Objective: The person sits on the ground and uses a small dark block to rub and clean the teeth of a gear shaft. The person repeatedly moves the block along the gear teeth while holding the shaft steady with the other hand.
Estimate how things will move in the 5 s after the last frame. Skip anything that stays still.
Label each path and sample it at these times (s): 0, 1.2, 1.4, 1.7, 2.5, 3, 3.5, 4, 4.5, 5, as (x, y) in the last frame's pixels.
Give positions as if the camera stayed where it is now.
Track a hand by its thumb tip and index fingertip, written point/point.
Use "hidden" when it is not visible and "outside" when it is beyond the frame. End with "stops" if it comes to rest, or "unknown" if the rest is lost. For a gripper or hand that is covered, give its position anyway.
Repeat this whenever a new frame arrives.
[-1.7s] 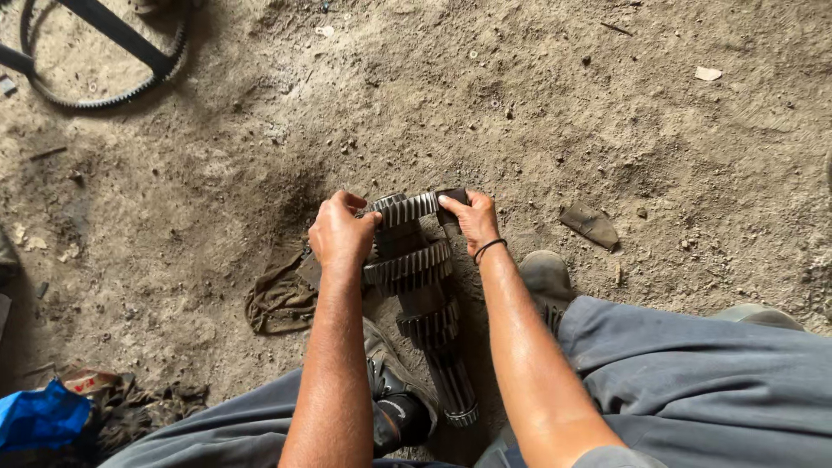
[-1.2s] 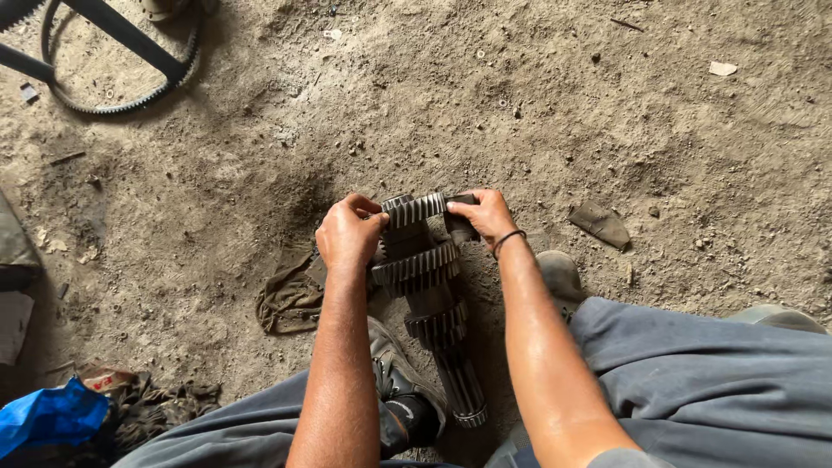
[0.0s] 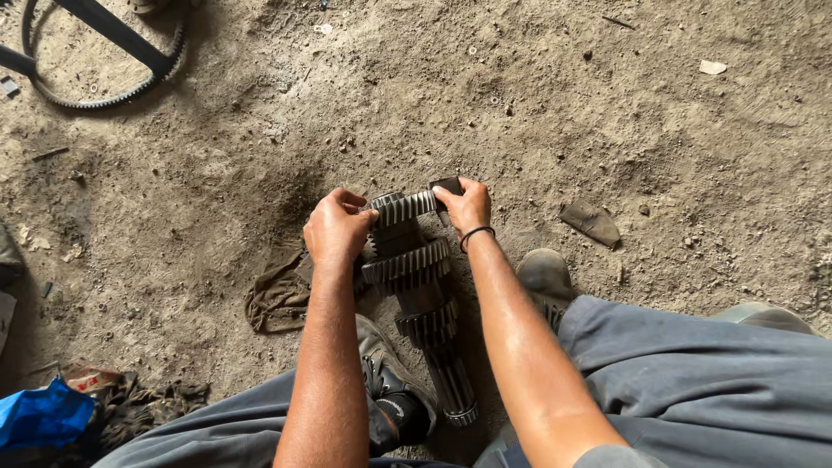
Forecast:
small dark abrasive block: (445, 191) (414, 202) (418, 220) (420, 214) (439, 193) (434, 201) (435, 180) (429, 199) (434, 202) (436, 185)
left hand: (376, 217)/(360, 206) (380, 212)/(357, 206) (383, 207)/(361, 202) (385, 201)/(363, 199) (386, 198)/(366, 196) stops
right hand: (441, 194)/(448, 192) (408, 197)/(416, 188) (405, 208)/(409, 196) (408, 203)/(414, 190) (432, 181)/(438, 174) (426, 183)/(432, 176) stops

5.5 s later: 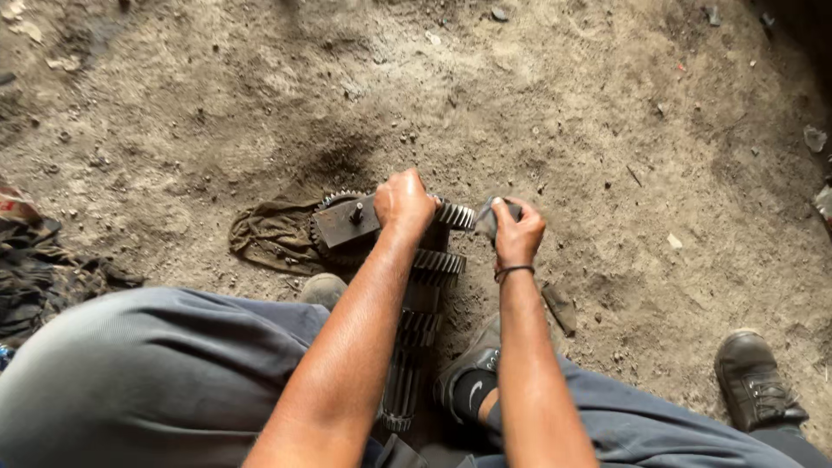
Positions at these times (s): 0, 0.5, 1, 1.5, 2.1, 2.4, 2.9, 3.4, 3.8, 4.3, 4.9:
small dark abrasive block: (493, 214) (475, 218) (469, 233) (482, 221) (475, 232) (475, 225) (470, 230) (468, 233) (473, 235) (465, 228) (462, 230)
steel shaft with helical gears: (422, 299) (423, 299) (421, 303) (424, 301) (422, 300) (423, 302) (422, 300) (418, 301) (422, 271) (411, 297) (415, 298)
right hand: (496, 199)/(499, 197) (468, 214)/(476, 211) (473, 210)/(483, 207) (468, 210)/(477, 210) (473, 212)/(483, 211) (468, 215)/(478, 214) (472, 211)/(482, 211) (463, 223)/(472, 223) (470, 230)/(479, 230) (459, 216)/(469, 215) (461, 213)/(472, 212)

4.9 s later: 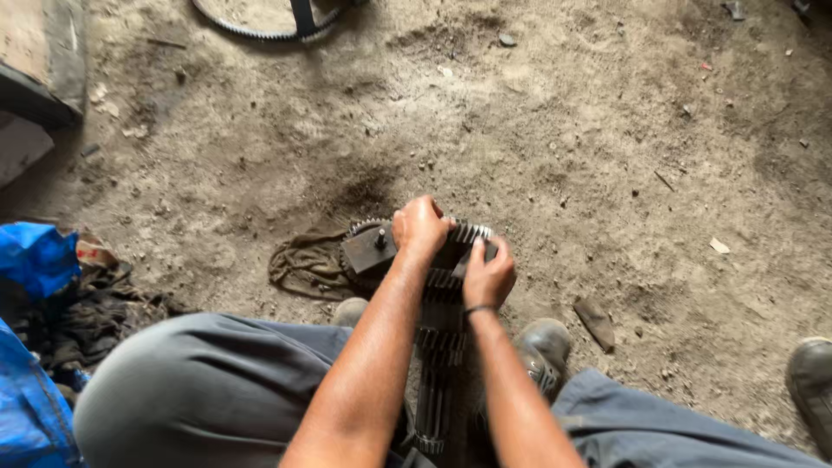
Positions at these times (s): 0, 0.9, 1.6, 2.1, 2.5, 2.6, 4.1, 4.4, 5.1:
small dark abrasive block: (485, 251) (491, 238) (493, 240) (486, 247) (482, 252) (489, 244) (494, 228) (484, 246) (485, 236)

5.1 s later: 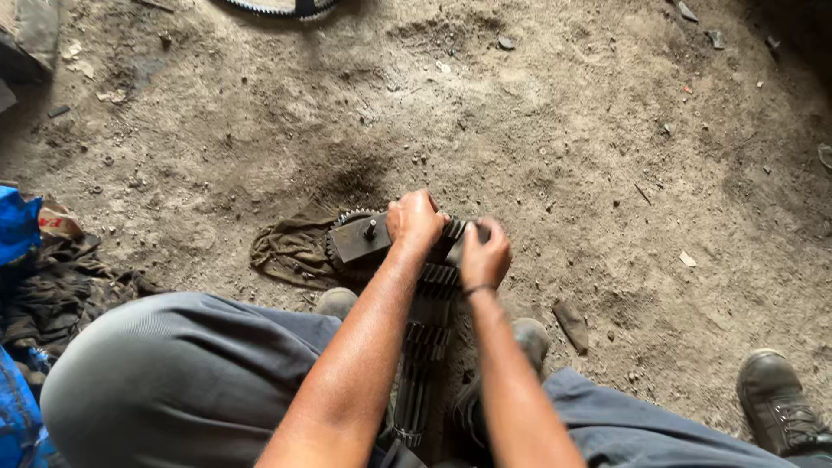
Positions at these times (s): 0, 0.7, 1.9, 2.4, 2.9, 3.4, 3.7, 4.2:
small dark abrasive block: (476, 235) (474, 226) (463, 226) (467, 221) (459, 235) (467, 221) (496, 227) (476, 223)
right hand: (468, 226)/(479, 224) (462, 223)/(472, 222) (456, 224)/(468, 220) (456, 221)/(464, 218) (458, 218)/(464, 214) (457, 219)/(464, 217) (496, 211)/(503, 213) (464, 221)/(476, 221)

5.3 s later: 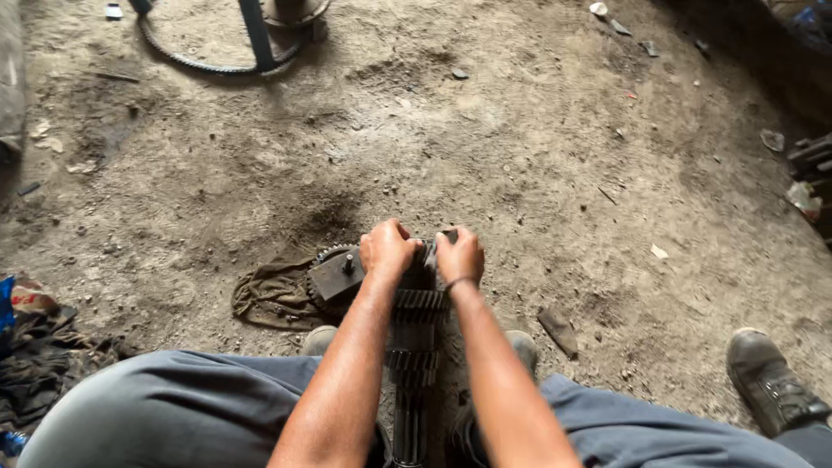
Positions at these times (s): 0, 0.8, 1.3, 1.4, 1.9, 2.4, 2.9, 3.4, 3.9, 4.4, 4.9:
small dark abrasive block: (446, 239) (449, 263) (435, 263) (432, 268) (431, 249) (431, 256) (428, 262) (435, 243) (431, 251) (474, 248) (475, 265)
left hand: (422, 247)/(408, 240) (423, 244)/(407, 239) (422, 242)/(409, 239) (418, 243)/(409, 240) (412, 244)/(409, 240) (409, 245)/(410, 241) (408, 245)/(409, 240) (407, 244)/(406, 241) (408, 242)/(407, 238) (403, 243)/(400, 236) (376, 242)/(366, 243)
right hand: (441, 240)/(447, 236) (444, 249)/(451, 245) (427, 253)/(437, 249) (422, 256)/(432, 253) (424, 249)/(433, 248) (426, 249)/(436, 246) (425, 247)/(431, 245) (427, 246)/(435, 245) (426, 244)/(433, 240) (471, 238)/(478, 238) (467, 259)/(474, 258)

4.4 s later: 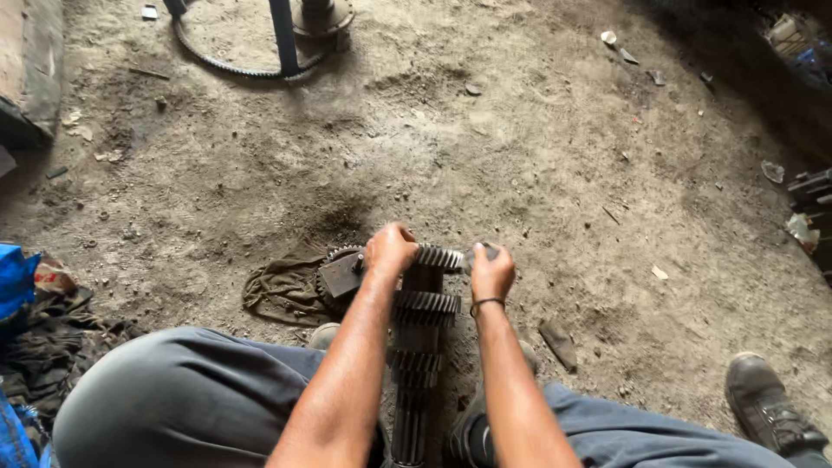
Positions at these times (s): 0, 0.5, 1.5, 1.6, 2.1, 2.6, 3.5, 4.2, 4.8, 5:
small dark abrasive block: (481, 256) (481, 273) (495, 295) (500, 297) (496, 292) (497, 283) (490, 287) (493, 283) (500, 288) (502, 277)
steel shaft with helical gears: (420, 341) (419, 342) (440, 348) stops
left hand: (412, 247)/(410, 241) (386, 246)/(377, 246) (448, 254)/(442, 252) (461, 260)/(451, 254) (444, 259)/(443, 253) (443, 261)/(446, 252) (451, 262)/(446, 252) (451, 262)/(446, 250) (452, 264)/(446, 247) (452, 264)/(446, 254)
right hand: (478, 246)/(485, 247) (474, 266)/(481, 266) (495, 293)/(500, 288) (500, 296)/(504, 291) (497, 292)/(499, 285) (509, 279)/(507, 274) (492, 272)/(505, 272) (490, 272)/(496, 275) (492, 278)/(498, 284) (492, 274)/(499, 276)

